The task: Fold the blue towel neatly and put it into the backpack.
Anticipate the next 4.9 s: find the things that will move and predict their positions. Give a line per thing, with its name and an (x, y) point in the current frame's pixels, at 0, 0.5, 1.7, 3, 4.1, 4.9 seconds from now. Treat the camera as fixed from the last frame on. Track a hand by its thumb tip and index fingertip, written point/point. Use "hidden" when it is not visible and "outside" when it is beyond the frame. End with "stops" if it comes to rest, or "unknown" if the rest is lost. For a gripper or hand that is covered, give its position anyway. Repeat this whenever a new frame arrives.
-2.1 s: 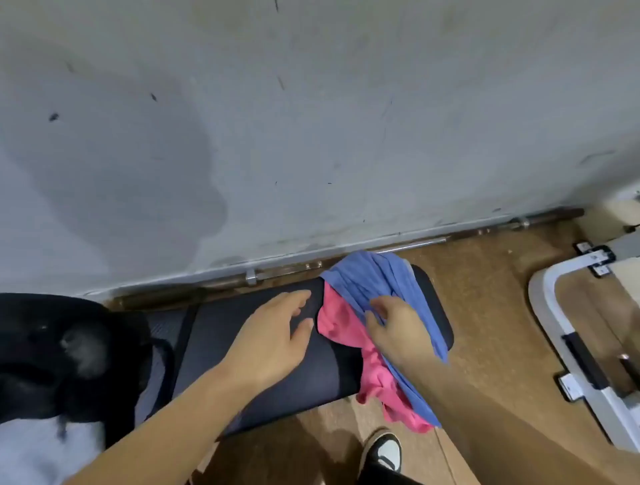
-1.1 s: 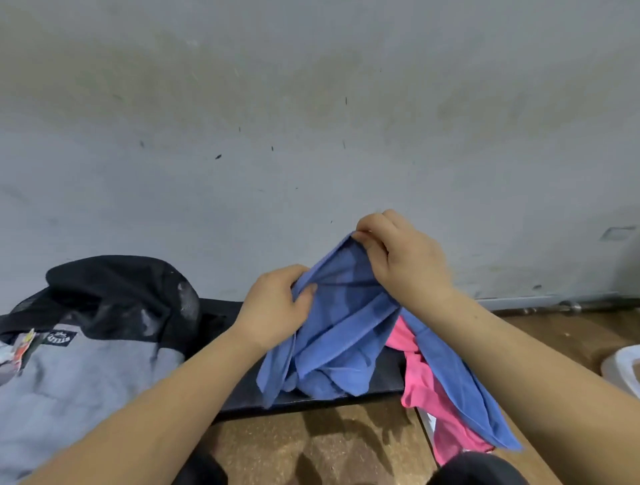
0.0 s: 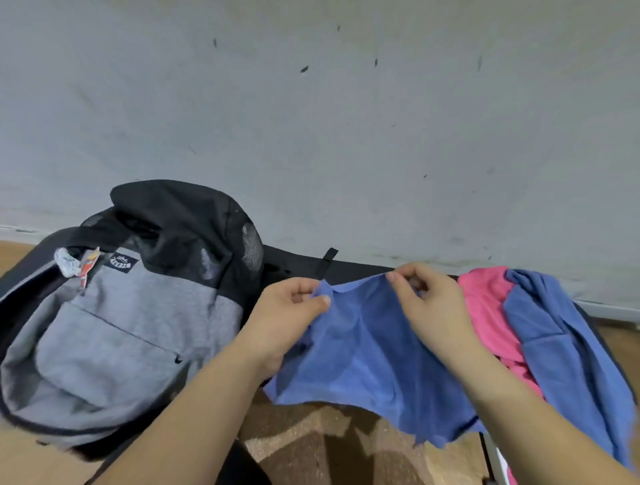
blue towel: (370, 355) (351, 389) (332, 374) (348, 339) (386, 370) (350, 383)
left hand: (326, 301)/(334, 293) (333, 316)/(344, 303) (312, 275)/(313, 280) (289, 268)/(291, 275) (335, 301)/(326, 319) (350, 316)/(342, 324)
right hand: (393, 273)/(393, 284) (363, 305)/(359, 313) (339, 342)/(349, 350) (400, 288)/(404, 277) (422, 312)/(418, 328) (360, 320)/(354, 322)

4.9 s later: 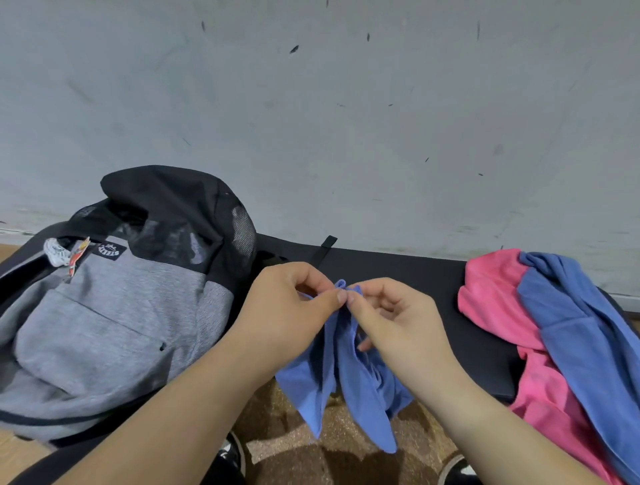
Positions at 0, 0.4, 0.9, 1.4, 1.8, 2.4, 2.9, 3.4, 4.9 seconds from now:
blue towel: (342, 365) (350, 364) (348, 370) (343, 375) (350, 377) (299, 431) (308, 354) (326, 358) (365, 381)
left hand: (342, 292)/(333, 301) (341, 294)/(356, 287) (344, 293)/(348, 287) (345, 293)/(350, 291) (326, 298)/(336, 307) (301, 289)/(311, 297) (239, 239)/(248, 244) (245, 261)/(251, 263) (248, 293)/(259, 303)
right hand: (353, 296)/(347, 298) (359, 296)/(349, 291) (357, 297)/(350, 291) (361, 315)/(332, 301) (364, 329)/(355, 275) (350, 411)/(338, 362) (390, 358)/(388, 365) (432, 341)/(419, 344) (500, 296)/(498, 319)

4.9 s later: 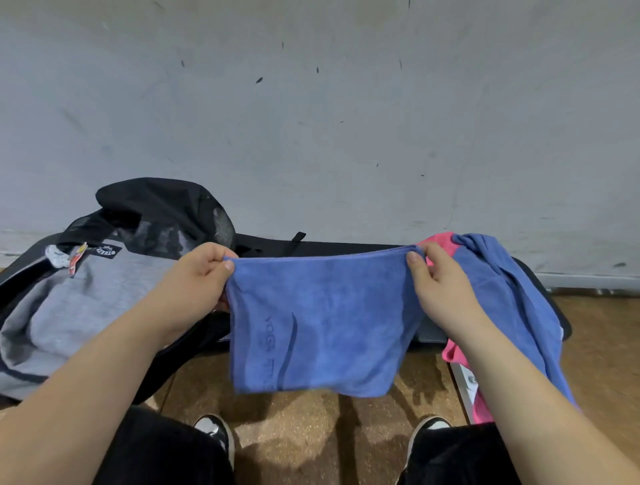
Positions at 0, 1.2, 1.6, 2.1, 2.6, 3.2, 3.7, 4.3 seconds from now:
blue towel: (320, 322) (331, 300) (318, 304) (316, 306) (311, 295) (327, 297) (326, 311) (326, 304)
left hand: (228, 264)/(237, 271) (286, 241)/(288, 244) (310, 247)/(316, 246) (316, 252)/(317, 246) (306, 244)/(303, 238) (267, 248)/(273, 246) (273, 245)/(282, 244) (282, 248)/(290, 243)
right hand: (413, 253)/(414, 269) (364, 237)/(367, 244) (326, 246)/(322, 249) (328, 262)/(308, 251) (330, 241)/(326, 236) (343, 249)/(352, 247) (355, 241)/(355, 245) (352, 249)/(350, 245)

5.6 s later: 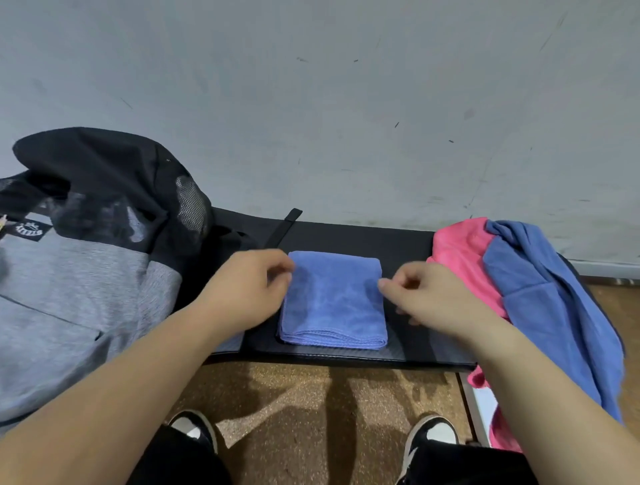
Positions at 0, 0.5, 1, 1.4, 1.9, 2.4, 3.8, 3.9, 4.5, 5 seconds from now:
blue towel: (334, 300) (331, 304) (336, 291) (336, 308) (326, 308) (278, 262) outside outside (39, 315) (41, 316)
gray and black backpack: (80, 270) (80, 270) (80, 270) (80, 270) (80, 270) (80, 270) (110, 275) (115, 276) (96, 283) (82, 284)
left hand: (284, 275)/(294, 270) (300, 285)/(298, 269) (289, 287)/(292, 266) (306, 311)/(294, 283) (297, 291)/(311, 249) (290, 284)/(292, 266) outside outside (72, 319)/(80, 277) (65, 318)/(74, 282)
right hand: (378, 285)/(396, 300) (366, 294)/(366, 279) (382, 306)/(379, 285) (359, 310)/(377, 313) (323, 308)/(339, 296) (286, 253)/(299, 248) (98, 131)/(109, 160) (131, 148)/(135, 154) (168, 241)/(139, 224) (104, 214)/(131, 219)

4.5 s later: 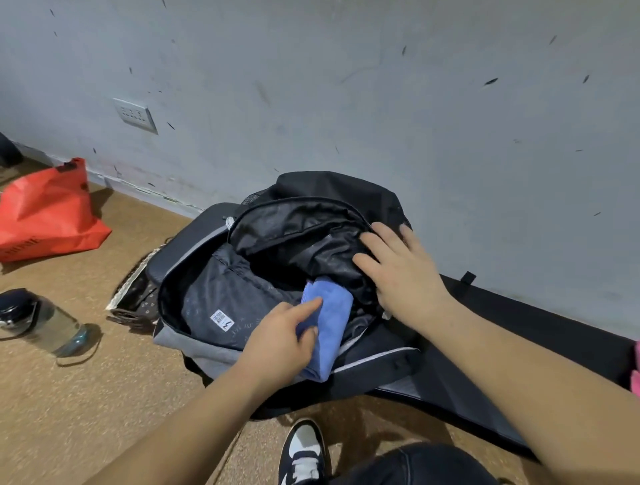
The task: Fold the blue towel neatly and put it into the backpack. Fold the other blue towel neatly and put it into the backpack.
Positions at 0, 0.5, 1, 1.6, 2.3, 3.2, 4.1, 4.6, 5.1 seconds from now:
blue towel: (324, 325) (322, 326) (341, 326) (341, 322) (335, 316) (302, 326) stops
blue towel: hidden hidden hidden hidden hidden outside outside outside (587, 435)
gray and black backpack: (290, 290) (291, 291) (289, 293) (288, 292) (283, 292) (343, 291) stops
left hand: (313, 326)/(320, 294) (306, 324)/(312, 295) (328, 321)/(324, 296) (361, 377)/(338, 346) (333, 335)/(334, 318) outside outside (594, 388)/(557, 367) (537, 349)/(540, 357)
right hand: (388, 283)/(367, 262) (355, 251)/(365, 257) (372, 276)/(349, 235) (352, 279)/(340, 262) (366, 273)/(357, 264) outside outside outside outside

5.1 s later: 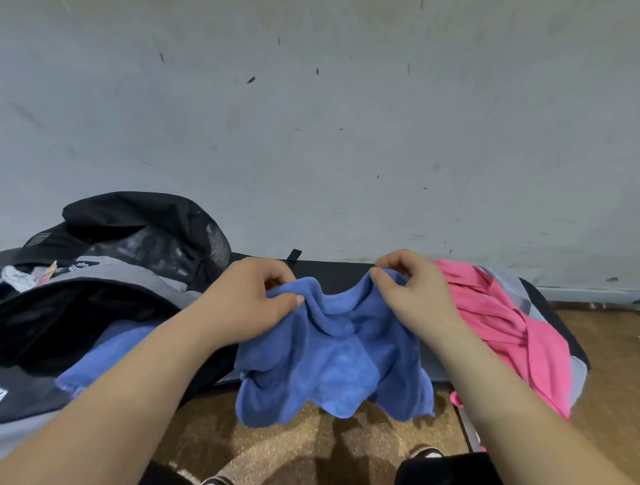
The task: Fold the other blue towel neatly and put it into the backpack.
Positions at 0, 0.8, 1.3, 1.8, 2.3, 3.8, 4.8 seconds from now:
blue towel: (335, 350) (351, 331) (342, 338) (340, 342) (337, 349) (335, 350) (302, 352)
left hand: (292, 295)/(291, 301) (281, 283)/(272, 285) (278, 252)/(264, 259) (341, 278)/(344, 294) (336, 276)/(348, 290) (331, 276)/(339, 286) (232, 267)/(246, 275)
right hand: (376, 272)/(377, 268) (401, 253)/(401, 258) (401, 279)/(403, 254) (368, 272)/(369, 255) (350, 291)/(347, 280) (340, 284)/(340, 275) (396, 318)/(400, 314)

